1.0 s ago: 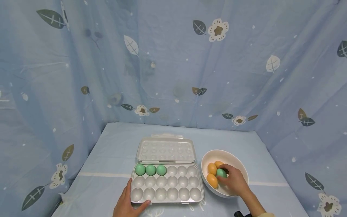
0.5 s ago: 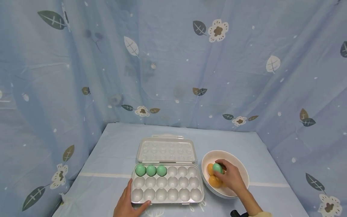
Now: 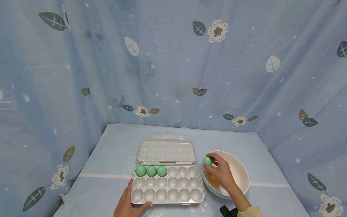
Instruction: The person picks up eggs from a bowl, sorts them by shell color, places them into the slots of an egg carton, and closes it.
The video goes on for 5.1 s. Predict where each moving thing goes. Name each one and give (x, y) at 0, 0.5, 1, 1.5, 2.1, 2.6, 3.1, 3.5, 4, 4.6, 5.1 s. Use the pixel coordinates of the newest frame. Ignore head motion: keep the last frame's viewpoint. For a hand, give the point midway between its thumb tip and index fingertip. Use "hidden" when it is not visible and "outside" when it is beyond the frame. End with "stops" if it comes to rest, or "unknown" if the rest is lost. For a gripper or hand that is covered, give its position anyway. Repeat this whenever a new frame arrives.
green egg: (207, 162) (203, 160) (190, 163) (180, 167) (177, 168) (173, 171) stops
right hand: (204, 161) (199, 159) (186, 163) (176, 168) (172, 169) (170, 172) (172, 169) (179, 162) (191, 160) (205, 162) (211, 168)

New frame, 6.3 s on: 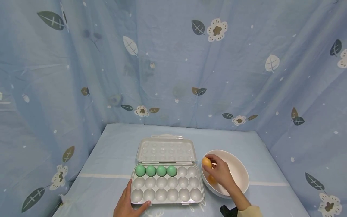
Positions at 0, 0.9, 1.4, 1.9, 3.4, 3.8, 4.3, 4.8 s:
orange egg: (207, 163) (183, 161) (170, 164) (152, 169) (138, 182) stops
right hand: (203, 162) (180, 160) (165, 164) (148, 170) (134, 184) (143, 177) (170, 165) (195, 161)

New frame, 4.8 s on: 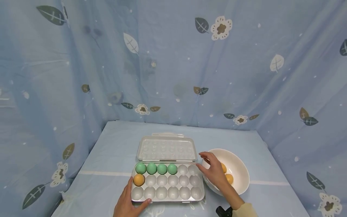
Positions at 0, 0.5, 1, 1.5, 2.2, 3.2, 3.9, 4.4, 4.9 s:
orange egg: (223, 168) (223, 168) (223, 168) (219, 166) (215, 166) (211, 167) (211, 166) (211, 162) (205, 154)
right hand: (196, 160) (214, 163) (218, 165) (215, 167) (209, 168) (206, 171) (206, 170) (206, 165) (200, 155)

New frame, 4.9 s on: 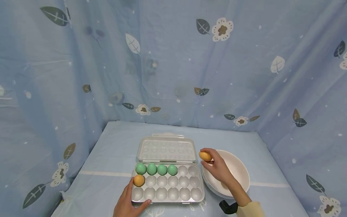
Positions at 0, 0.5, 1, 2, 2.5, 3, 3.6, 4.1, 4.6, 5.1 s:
orange egg: (205, 156) (192, 156) (177, 163) (151, 180) stops
right hand: (200, 157) (187, 157) (171, 165) (146, 182) (146, 182) (158, 168) (187, 158) (204, 162) (211, 170) (215, 173)

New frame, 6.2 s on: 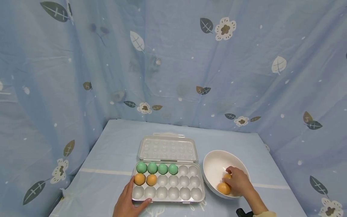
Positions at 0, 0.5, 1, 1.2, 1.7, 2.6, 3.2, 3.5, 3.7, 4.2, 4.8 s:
orange egg: (228, 177) (223, 176) (217, 161) (212, 158) (195, 160) (171, 167) (164, 176) (162, 180) stops
right hand: (223, 177) (218, 175) (212, 158) (207, 155) (191, 158) (167, 166) (159, 176) (157, 180) (158, 180) (171, 168) (184, 162)

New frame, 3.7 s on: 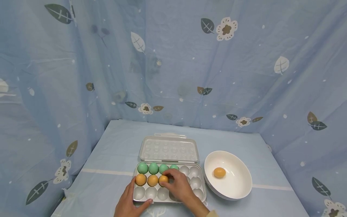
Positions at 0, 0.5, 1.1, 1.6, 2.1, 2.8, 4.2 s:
orange egg: (220, 172) (220, 172) (220, 172) (220, 172) (224, 176) (229, 181) (213, 176)
right hand: (160, 179) (173, 168) (186, 162) (199, 160) (212, 163) (224, 169) (208, 175)

